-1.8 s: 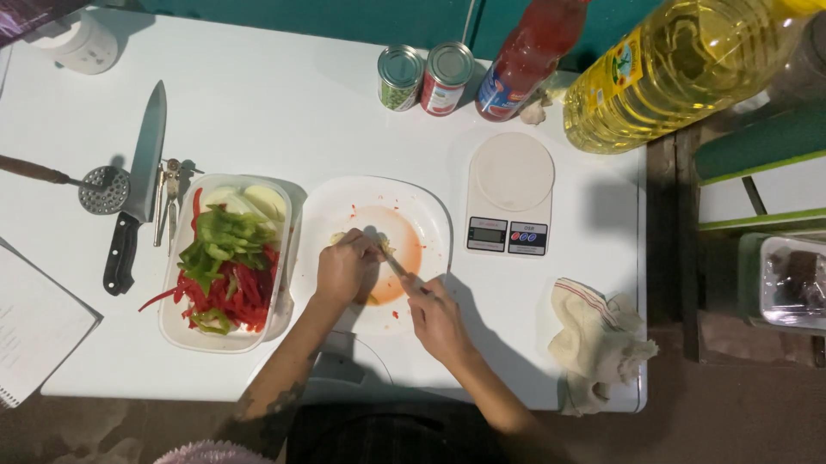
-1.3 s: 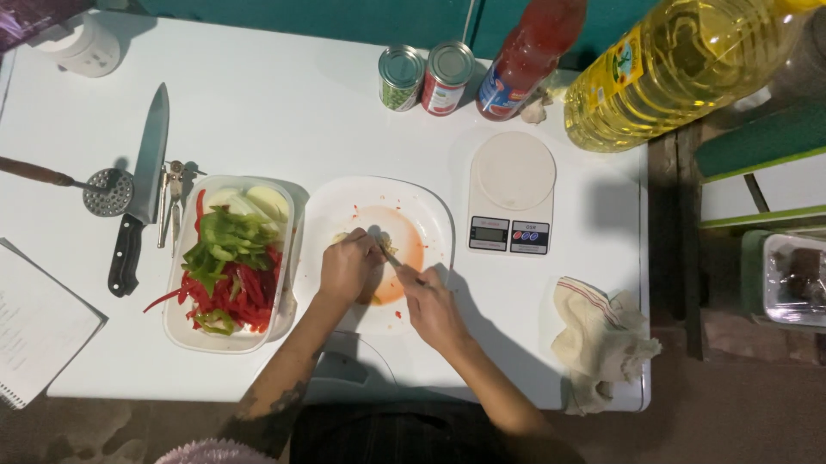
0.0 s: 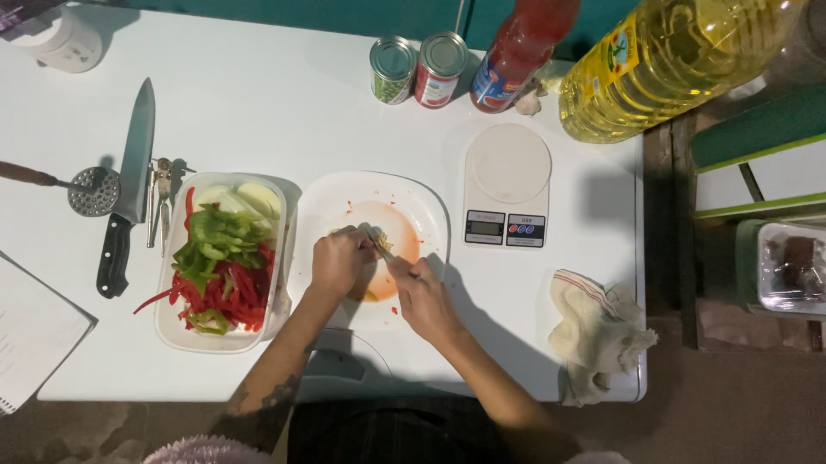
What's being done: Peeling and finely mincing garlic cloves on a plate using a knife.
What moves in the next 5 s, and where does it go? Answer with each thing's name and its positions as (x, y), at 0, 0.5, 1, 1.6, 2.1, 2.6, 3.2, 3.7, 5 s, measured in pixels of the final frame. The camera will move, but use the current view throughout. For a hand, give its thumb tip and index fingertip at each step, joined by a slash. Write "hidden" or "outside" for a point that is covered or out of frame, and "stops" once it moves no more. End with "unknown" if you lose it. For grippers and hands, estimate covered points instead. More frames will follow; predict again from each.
left hand: (376, 251)/(365, 247) (375, 246)/(368, 245) (378, 249)/(365, 246) (374, 250)/(365, 248) (365, 248)/(366, 245) (366, 247)/(364, 246) (365, 248)/(363, 247) (365, 247)/(364, 243) (370, 248)/(350, 240)

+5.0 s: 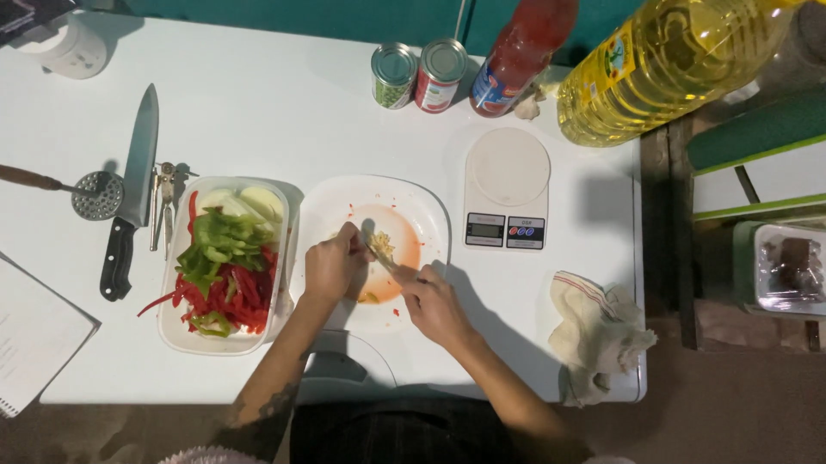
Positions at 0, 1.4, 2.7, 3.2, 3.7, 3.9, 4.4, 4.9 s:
small black-handled knife: (394, 269) (390, 273) (392, 276) (403, 276) stops
left hand: (372, 253)/(352, 244) (360, 256)/(352, 249) (362, 257)/(353, 247) (383, 273)/(373, 260) (376, 269)/(375, 260) stops
right hand: (409, 293)/(396, 275) (404, 295)/(392, 279) (406, 297)/(393, 282) (418, 298)/(404, 278) (416, 302)/(401, 280) (418, 304)/(404, 284) (421, 310)/(408, 289) (420, 308)/(409, 289)

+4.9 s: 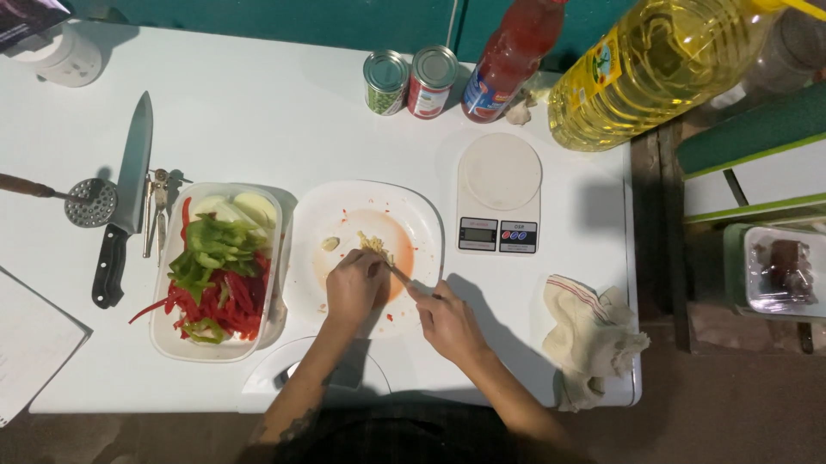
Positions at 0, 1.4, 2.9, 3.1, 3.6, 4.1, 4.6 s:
small black-handled knife: (405, 281) (401, 268) (416, 284) (423, 268) (429, 262) (421, 275) (429, 276)
garlic clove: (374, 247) (383, 248) (383, 248) (389, 247) (385, 242) (390, 243) (395, 245)
left hand: (380, 265)/(378, 258) (352, 264)/(362, 252) (349, 265)/(361, 235) (341, 269)/(352, 241) (392, 300)/(408, 254) (369, 259)/(383, 244) (382, 266)/(380, 231)
right hand: (422, 307)/(411, 288) (414, 295)/(401, 275) (433, 296)/(422, 283) (437, 285)/(425, 273) (447, 281)/(428, 268) (435, 293)/(429, 274) (430, 306)/(429, 276)

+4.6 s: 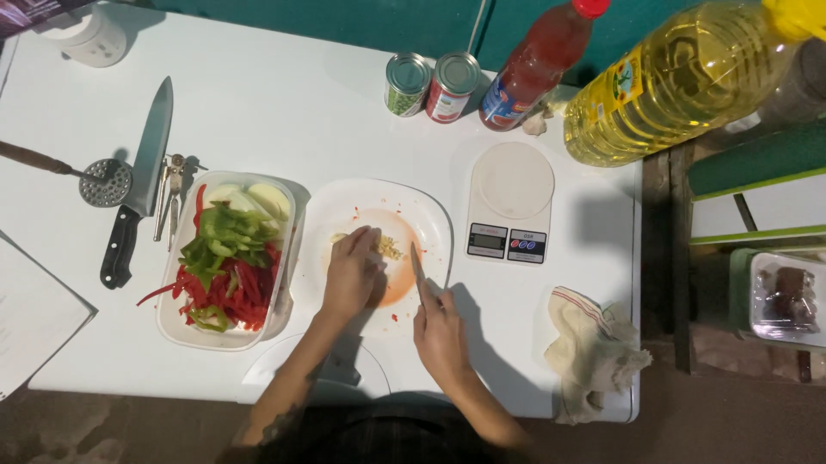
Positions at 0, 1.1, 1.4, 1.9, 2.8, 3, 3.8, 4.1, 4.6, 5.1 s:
small black-handled knife: (421, 278) (394, 270) (395, 266) (396, 268) (395, 267) (396, 266) (391, 270) stops
left hand: (374, 267)/(373, 232) (377, 264)/(377, 242) (378, 259)/(377, 241) (379, 256)/(377, 239) (375, 260)/(374, 242) (368, 261)/(370, 248) (370, 256)/(365, 250) (369, 260)/(361, 252) (371, 254)/(362, 246) (372, 258)/(363, 252)
right hand: (420, 309)/(421, 279) (400, 300)/(397, 274) (400, 300)/(397, 274) (401, 297)/(398, 271) (401, 295)/(396, 270) (403, 294)/(398, 268) (399, 295)/(391, 270) stops

